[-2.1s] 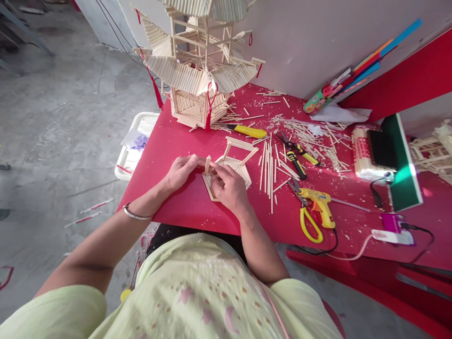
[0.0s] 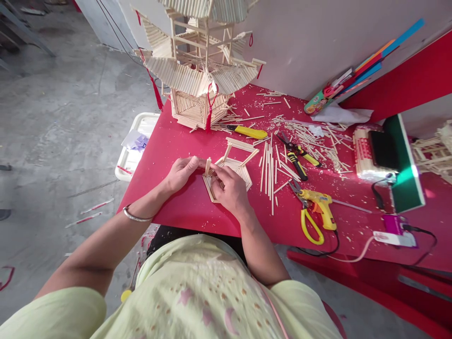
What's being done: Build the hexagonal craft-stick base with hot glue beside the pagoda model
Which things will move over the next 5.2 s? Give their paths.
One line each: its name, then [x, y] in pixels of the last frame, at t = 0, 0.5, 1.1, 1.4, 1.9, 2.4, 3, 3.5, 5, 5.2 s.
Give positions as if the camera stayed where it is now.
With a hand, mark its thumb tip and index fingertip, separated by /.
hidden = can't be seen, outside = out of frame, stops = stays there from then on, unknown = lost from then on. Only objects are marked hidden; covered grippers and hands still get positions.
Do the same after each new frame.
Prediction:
left hand: [198, 157]/[211, 168] [198, 157]/[209, 170] [198, 158]/[210, 169] [199, 159]/[211, 170] [208, 170]/[215, 169] [213, 175]/[217, 170] stops

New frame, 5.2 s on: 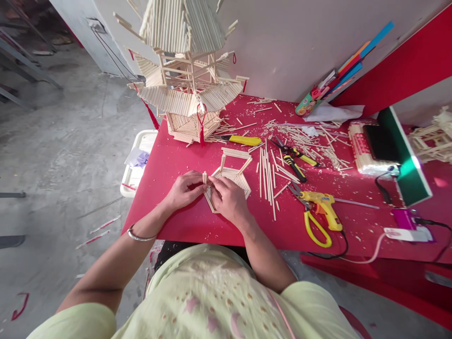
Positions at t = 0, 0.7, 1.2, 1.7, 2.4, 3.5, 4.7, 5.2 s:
left hand: [208, 185]/[212, 185] [196, 188]/[209, 188] stops

